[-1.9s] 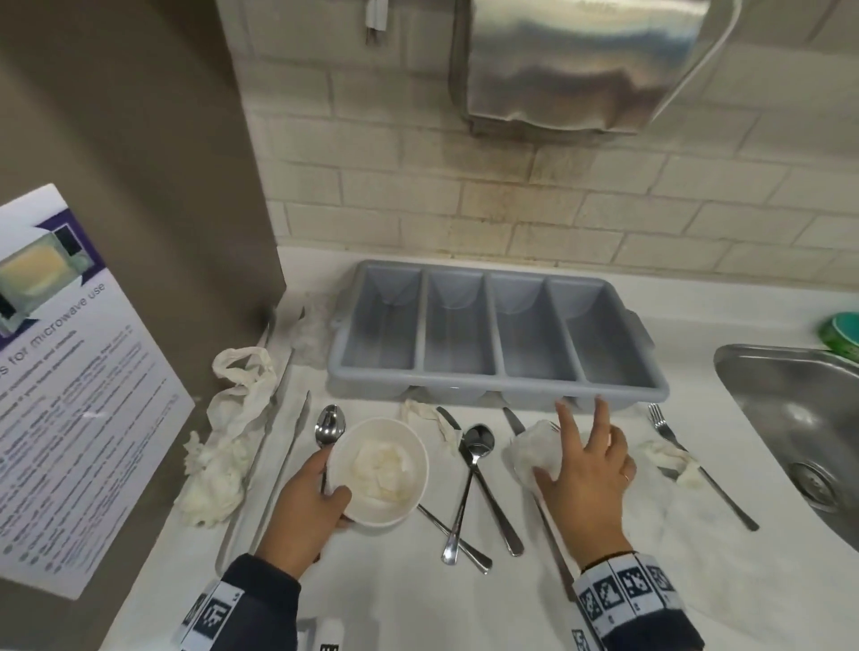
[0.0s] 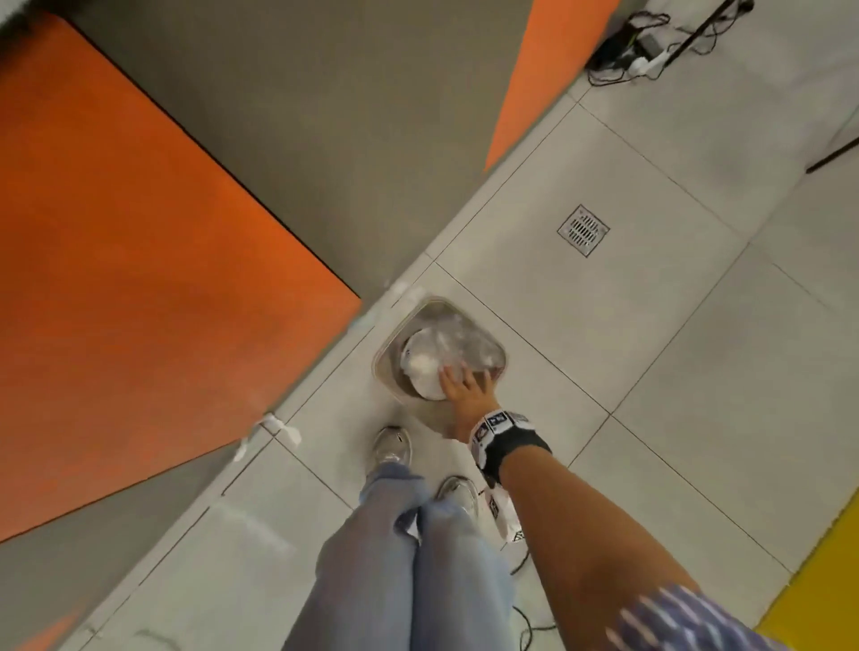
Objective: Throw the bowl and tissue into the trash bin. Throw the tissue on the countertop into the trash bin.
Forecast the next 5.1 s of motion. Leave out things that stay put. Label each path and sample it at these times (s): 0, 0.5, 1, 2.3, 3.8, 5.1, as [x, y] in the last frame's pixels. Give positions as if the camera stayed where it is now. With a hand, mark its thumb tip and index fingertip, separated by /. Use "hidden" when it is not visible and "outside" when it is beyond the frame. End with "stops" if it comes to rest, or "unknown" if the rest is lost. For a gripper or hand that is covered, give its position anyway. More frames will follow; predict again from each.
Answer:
translucent plastic bag: hidden hidden hidden hidden outside [413, 357]

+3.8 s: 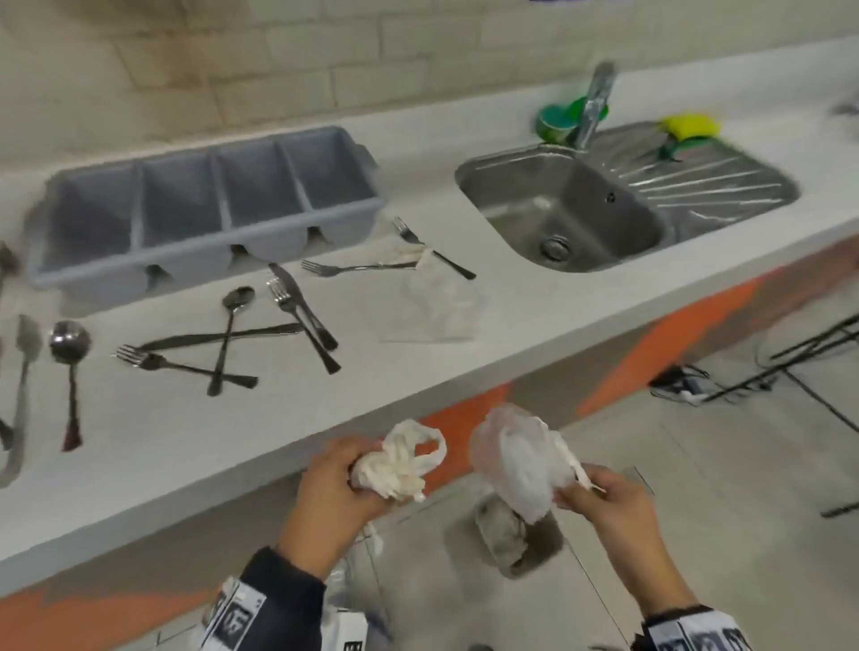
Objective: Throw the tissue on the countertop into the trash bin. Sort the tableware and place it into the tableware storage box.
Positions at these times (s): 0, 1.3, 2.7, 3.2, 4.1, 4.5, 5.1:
crumpled white tissue with a loop: [397, 464] [533, 512] hidden hidden hidden hidden hidden
translucent plastic bag: [517, 460] [512, 508] hidden hidden hidden hidden hidden
thin white tissue sheet: [432, 298] hidden hidden hidden hidden [521, 509] hidden

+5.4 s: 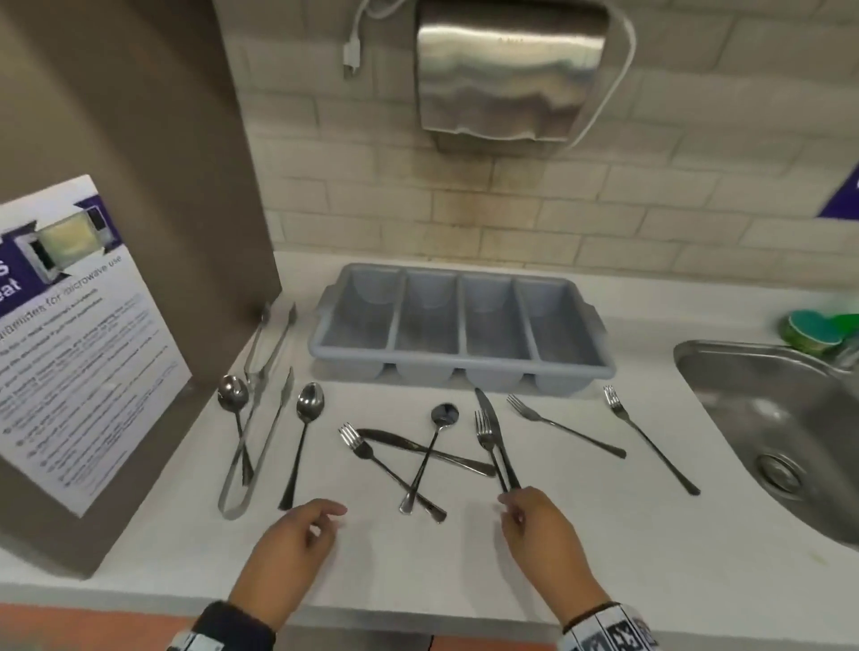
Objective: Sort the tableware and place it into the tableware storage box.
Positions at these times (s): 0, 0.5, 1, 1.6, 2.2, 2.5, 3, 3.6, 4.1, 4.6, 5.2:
metal fork: [391, 471] [385, 493] [302, 389] [337, 304] [370, 326] stops
metal fork: [494, 459] [490, 456] [387, 308] [370, 326] stops
metal table knife: [427, 451] [427, 451] [427, 451] [427, 451] [435, 450] [432, 449] [517, 304] [488, 326] stops
metal table knife: [497, 436] [497, 436] [497, 436] [497, 436] [497, 436] [497, 436] [497, 436] [497, 436] [505, 447] [459, 347] [480, 334]
round metal soup spoon: [428, 454] [428, 454] [428, 454] [428, 454] [428, 454] [429, 442] [371, 373] [427, 321] stops
oval metal spoon: [301, 440] [301, 440] [301, 440] [301, 440] [301, 440] [301, 440] [301, 440] [301, 440] [301, 440] [305, 436] [342, 401]
left hand: [337, 526]/[354, 519] [373, 481]/[393, 479] [303, 379]/[306, 376] [337, 309]/[344, 290] [392, 336]/[398, 338] [420, 471]/[405, 461] [340, 388]/[365, 388] [426, 327]/[426, 322] [412, 348]/[424, 332] [305, 455]/[294, 453] [316, 412]/[333, 396]
right hand: [506, 513]/[496, 497] [506, 476]/[518, 480] [404, 319]/[388, 315] [394, 310]/[389, 310] [444, 458]/[450, 453] [443, 465]/[454, 452] [548, 321]/[538, 315] [492, 344]/[489, 345] [502, 455]/[515, 452] [470, 366]/[473, 364] [489, 348]/[491, 354]

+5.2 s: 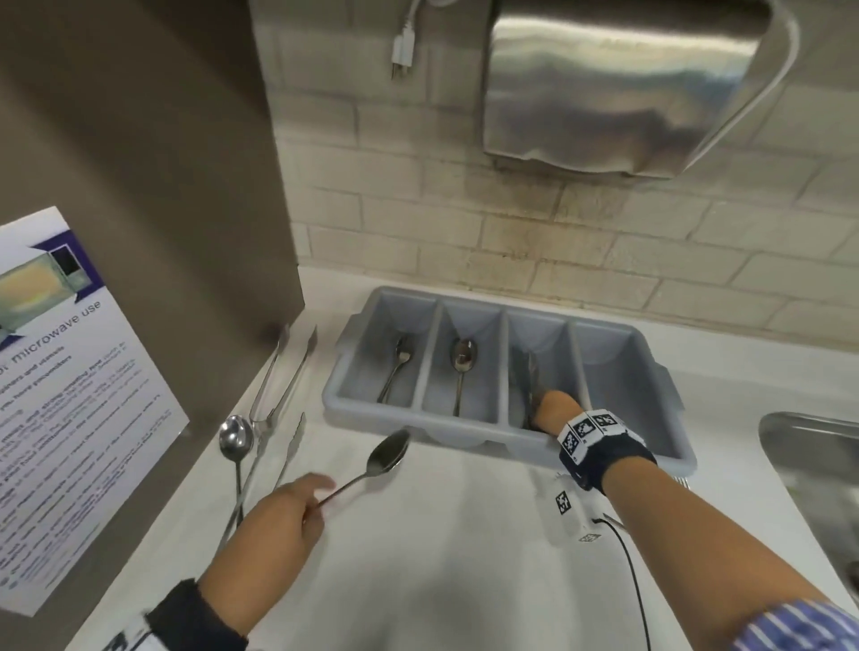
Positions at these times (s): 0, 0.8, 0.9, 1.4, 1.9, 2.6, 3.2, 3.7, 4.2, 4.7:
metal fork: [616, 527] [604, 524] [573, 530] [416, 355] [388, 371] stops
oval metal spoon: [356, 479] [466, 362] [462, 371] stops
metal tongs: [271, 470] [271, 470] [271, 470] [258, 475] [249, 480] [157, 571] [263, 464] [635, 366] [633, 377] [634, 392]
metal tongs: [282, 378] [282, 378] [282, 378] [282, 378] [282, 378] [280, 367] [381, 302] [783, 408] [777, 405] [664, 385]
left hand: [322, 505]/[343, 488] [463, 394]/[465, 380] [454, 393]/[463, 368] [265, 526]/[261, 518] [242, 548]/[223, 510] [154, 645]/[150, 579] [239, 545]/[245, 490] [627, 392]/[602, 355] [644, 409]/[615, 384] [618, 452]/[644, 446]
right hand: [536, 411]/[536, 416] [616, 535]/[608, 536] [583, 529]/[582, 535] [415, 340]/[412, 341] [386, 373]/[386, 371] [256, 416]/[289, 372] [393, 351]/[396, 305] [770, 465]/[796, 411] [782, 464]/[793, 404] [661, 426]/[662, 385]

